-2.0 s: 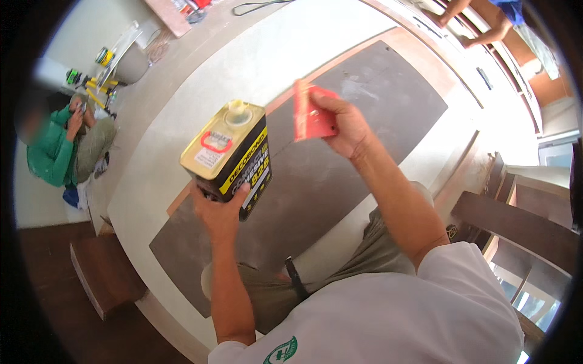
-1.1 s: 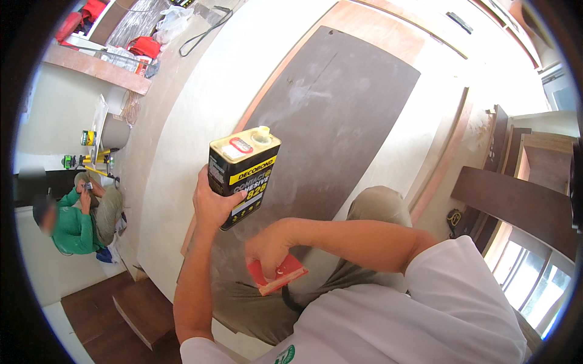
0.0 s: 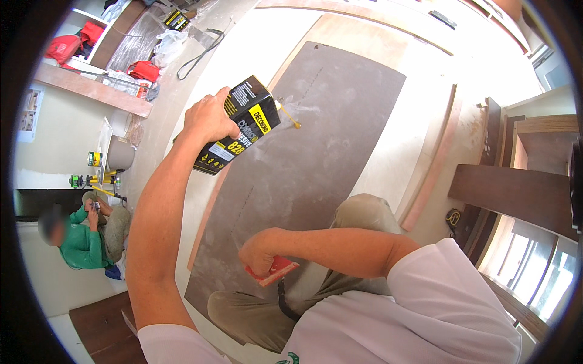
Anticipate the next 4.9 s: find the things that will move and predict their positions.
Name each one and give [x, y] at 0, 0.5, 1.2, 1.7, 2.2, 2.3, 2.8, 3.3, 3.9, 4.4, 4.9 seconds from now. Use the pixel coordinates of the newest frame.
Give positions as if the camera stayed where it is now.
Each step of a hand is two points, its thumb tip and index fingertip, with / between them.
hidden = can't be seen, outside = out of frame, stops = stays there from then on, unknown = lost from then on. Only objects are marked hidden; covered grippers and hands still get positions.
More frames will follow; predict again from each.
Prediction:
black and yellow adhesive can: [239, 126] [228, 126] [226, 127] [225, 132] [224, 136] [224, 136] [222, 135] [219, 137] [214, 145] [207, 157] [203, 177]
red plastic spreader: [272, 269] [275, 265] [280, 264] [280, 265] [280, 264] [280, 264] [281, 264] [282, 264] stops
left hand: [232, 135]/[223, 90] [234, 137]/[231, 94] [228, 141]/[230, 94] [226, 146]/[231, 100] [224, 146]/[230, 105] [224, 147]/[229, 105] [220, 143]/[229, 104] [218, 149]/[227, 104] [212, 149]/[223, 114] [204, 164]/[215, 126] [199, 184]/[208, 143]
right hand: [272, 271]/[265, 271] [271, 266]/[267, 267] [275, 264]/[272, 264] [275, 264]/[270, 265] [275, 264]/[271, 265] [275, 264]/[271, 265] [275, 264]/[271, 263] [275, 265]/[272, 264] [277, 265]/[275, 265] [278, 265]/[276, 265] [279, 270]/[280, 270]

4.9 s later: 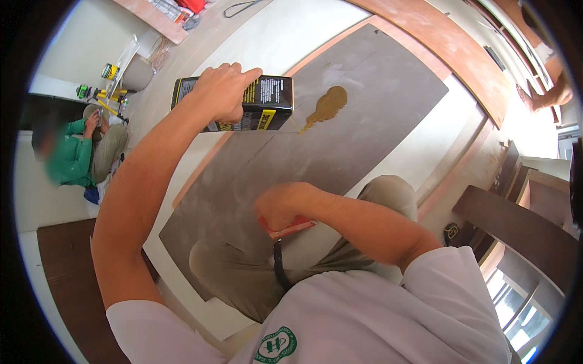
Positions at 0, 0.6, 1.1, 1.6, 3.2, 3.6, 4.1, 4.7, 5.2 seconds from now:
black and yellow adhesive can: [235, 104] [224, 112] [213, 125] [203, 140] [174, 198] [167, 221] [173, 244] [152, 256] [153, 222]
red plastic spreader: [287, 226] [286, 226] [288, 227] [285, 229] [295, 206] [295, 204] [296, 190] [357, 120] [412, 152]
left hand: [229, 110]/[253, 72] [220, 122]/[241, 79] [208, 129]/[230, 91] [200, 152]/[215, 107] [175, 208]/[177, 169] [168, 234]/[160, 201] [177, 261]/[157, 244] [158, 272]/[143, 264] [159, 246]/[142, 231]
right hand: [283, 226]/[282, 226] [281, 227]/[279, 224] [284, 231]/[284, 227] [279, 234]/[281, 229] [293, 210]/[293, 205] [293, 208]/[293, 202] [294, 190]/[294, 184] [352, 120]/[352, 112] [416, 142]/[416, 149]

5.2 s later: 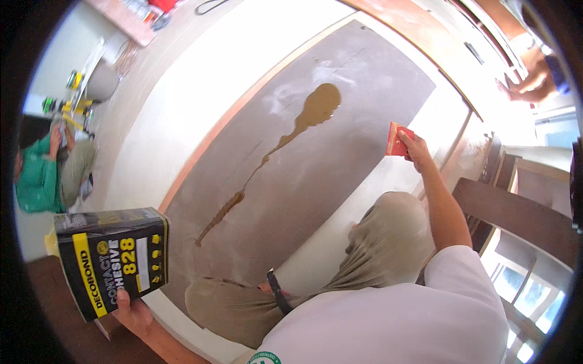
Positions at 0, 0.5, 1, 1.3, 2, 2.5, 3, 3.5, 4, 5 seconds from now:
black and yellow adhesive can: [111, 259] [314, 98] [458, 86] [475, 93] [483, 111] [477, 116] stops
red plastic spreader: [399, 141] [443, 154] [442, 159] [440, 159] [443, 163] [453, 155] [439, 164] [403, 157] [397, 139] [440, 112]
grey-brown laminate sheet: [287, 168] [287, 168] [287, 168] [287, 168] [287, 168] [287, 168] [287, 168] [273, 164] [268, 177] [287, 136]
left hand: [124, 288]/[103, 270] [291, 160]/[259, 105] [452, 110]/[430, 76] [468, 113]/[455, 80] [473, 131]/[462, 100] [380, 80]/[358, 60] [215, 115]/[207, 110] [164, 259]/[162, 263] [229, 303]/[231, 301] [202, 230]/[189, 229]
right hand: [404, 130]/[403, 138] [452, 151]/[446, 155] [449, 157]/[442, 158] [446, 158]/[439, 161] [446, 159]/[442, 160] [459, 155]/[453, 155] [449, 163]/[442, 162] [411, 147]/[405, 149] [406, 131]/[401, 134] [441, 110]/[439, 113]

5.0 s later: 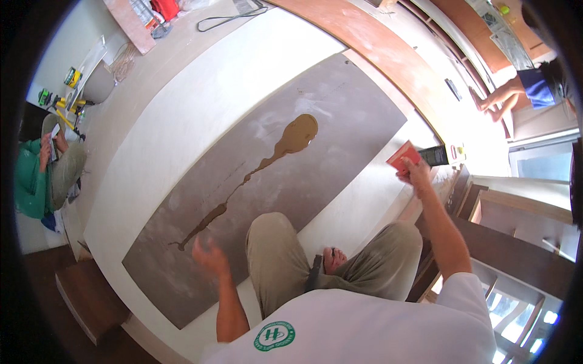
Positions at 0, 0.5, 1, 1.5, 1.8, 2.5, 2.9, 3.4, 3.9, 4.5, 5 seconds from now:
red plastic spreader: [404, 157] [369, 158] [390, 192] [414, 183] [413, 176] [400, 177] [392, 172] [395, 180] [404, 87] [320, 114] [316, 118]
left hand: [208, 242]/[197, 242] [241, 135]/[237, 127] [247, 121]/[242, 122] [243, 120]/[239, 124] [245, 119]/[239, 125] stops
right hand: [404, 157]/[403, 158] [362, 161]/[359, 158] [394, 196]/[388, 191] [419, 191]/[417, 186] [420, 183]/[418, 178] [406, 183]/[405, 180] [398, 173]/[396, 173] [400, 183]/[399, 181] [402, 85]/[404, 69] [331, 120]/[327, 113] [321, 132]/[316, 122]

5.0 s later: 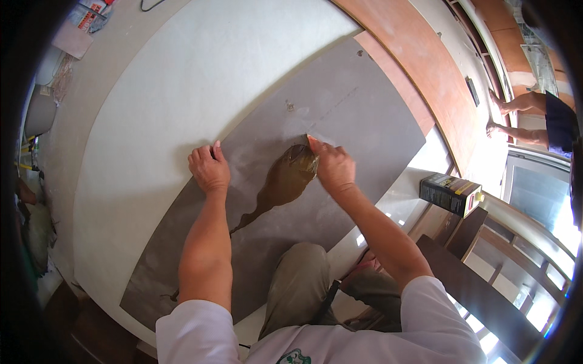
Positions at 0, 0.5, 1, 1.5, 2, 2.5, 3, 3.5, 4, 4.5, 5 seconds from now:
red plastic spreader: [313, 144] [351, 105] [352, 54] [347, 53] [349, 61] [348, 52] [343, 53] [354, 81] [362, 45] [358, 44] [346, 79]
left hand: [218, 142]/[211, 151] [215, 147]/[208, 154] stops
right hand: [320, 165]/[313, 149] [363, 108]/[347, 103] [364, 59]/[353, 53] [359, 58]/[349, 52] [364, 67]/[353, 61] [361, 58]/[351, 51] [356, 59]/[345, 50] [369, 87]/[356, 79] [367, 49]/[368, 48] [362, 50]/[364, 49] [348, 77]/[347, 76]

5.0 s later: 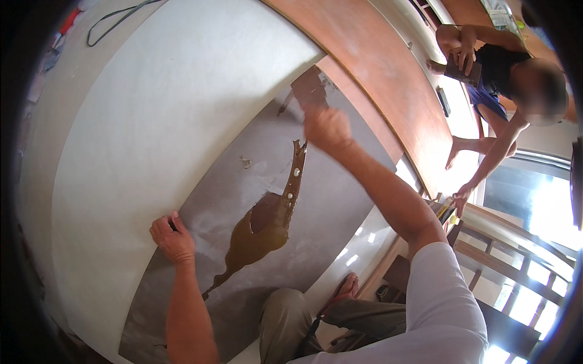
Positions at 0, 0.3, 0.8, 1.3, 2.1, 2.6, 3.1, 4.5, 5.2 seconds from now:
red plastic spreader: [310, 116] [307, 87] [297, 155] [288, 221] [332, 77] [325, 77] [347, 104] [339, 90] [338, 137]
right hand: [312, 115]/[311, 111] [312, 97]/[311, 91] [304, 173]/[293, 159] [306, 223]/[293, 210] [339, 83]/[338, 81] [330, 86]/[327, 81] [352, 113]/[350, 107] [346, 98]/[342, 92] [347, 141]/[338, 131]

